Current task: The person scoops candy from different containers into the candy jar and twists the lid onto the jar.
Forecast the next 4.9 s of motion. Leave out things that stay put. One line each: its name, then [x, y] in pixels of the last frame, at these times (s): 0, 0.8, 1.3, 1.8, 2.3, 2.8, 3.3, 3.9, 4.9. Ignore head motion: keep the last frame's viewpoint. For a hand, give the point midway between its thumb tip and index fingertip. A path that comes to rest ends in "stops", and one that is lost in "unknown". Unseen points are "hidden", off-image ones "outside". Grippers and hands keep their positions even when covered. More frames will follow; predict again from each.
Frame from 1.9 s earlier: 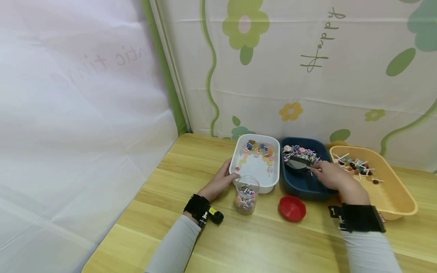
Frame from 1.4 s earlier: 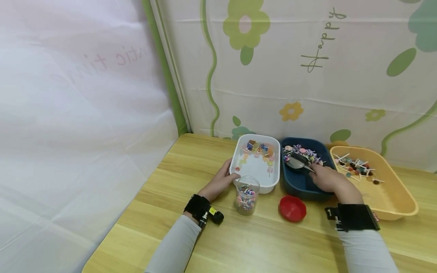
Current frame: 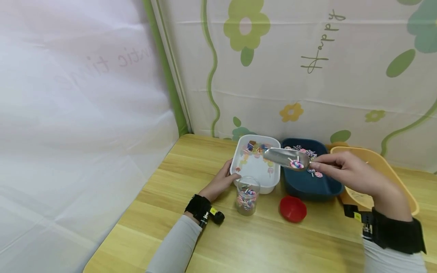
metal scoop: [291, 159] [284, 182] [283, 183] [295, 175] [324, 163] [330, 166] [314, 170] [305, 162] [300, 160]
pink and blue swirl lollipop: [296, 164] [287, 184] hidden hidden hidden hidden hidden hidden hidden
right hand: [317, 171] [304, 186] [303, 187] [319, 179] [348, 171] [348, 173] [329, 176] [315, 170] [316, 168]

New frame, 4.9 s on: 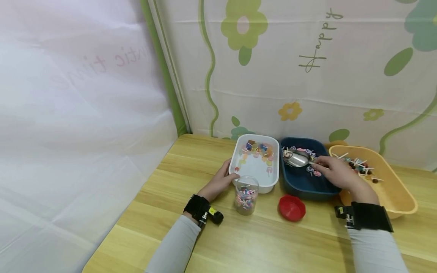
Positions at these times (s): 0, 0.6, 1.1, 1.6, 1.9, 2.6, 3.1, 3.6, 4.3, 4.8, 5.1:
metal scoop: [298, 159] [298, 155] [301, 148] [289, 165] [283, 179] [281, 184] [288, 182] [340, 168] [394, 181] [377, 177] [367, 174]
scoopful of pastel swirl lollipops: hidden [286, 152] [288, 146] [283, 168] [281, 182] [262, 186] hidden hidden hidden hidden hidden
right hand: [315, 167] [314, 166] [321, 161] [319, 173] [310, 182] [304, 187] [314, 184] [373, 174] [424, 186] unknown

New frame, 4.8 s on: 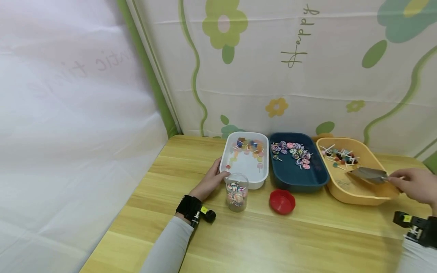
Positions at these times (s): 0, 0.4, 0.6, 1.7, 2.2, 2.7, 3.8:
metal scoop: [362, 167] [353, 165] [344, 162] [344, 154] [315, 145] [268, 177] [311, 161]
red ball lollipop: hidden hidden hidden [335, 152] [322, 150] [275, 180] [238, 185]

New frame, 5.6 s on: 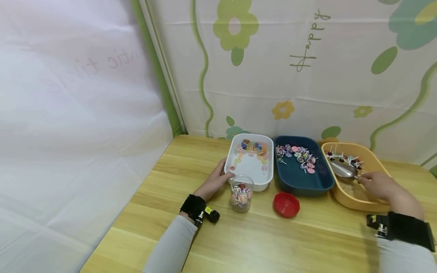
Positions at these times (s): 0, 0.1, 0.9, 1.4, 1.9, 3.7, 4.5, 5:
metal scoop: hidden [344, 169] [346, 165] [345, 158] [322, 156] [294, 174] hidden hidden
blue ball lollipop: hidden hidden [333, 161] [342, 161] [321, 161] hidden hidden hidden

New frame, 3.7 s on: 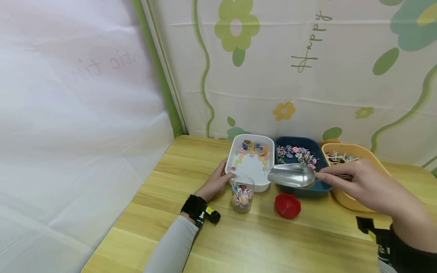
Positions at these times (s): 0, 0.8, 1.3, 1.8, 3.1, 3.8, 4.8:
metal scoop: [296, 175] hidden hidden [359, 170] [347, 164] [343, 154] [274, 180]
yellow ball lollipop: hidden hidden hidden hidden hidden [351, 155] [277, 183]

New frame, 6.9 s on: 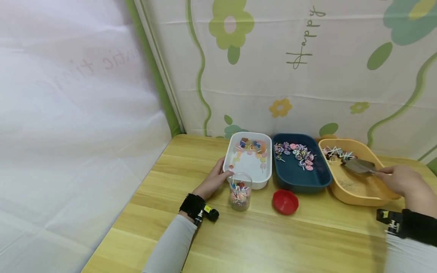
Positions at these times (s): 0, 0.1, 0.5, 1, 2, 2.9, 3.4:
metal scoop: hidden [352, 165] [340, 164] [339, 163] [337, 159] [328, 145] [282, 169]

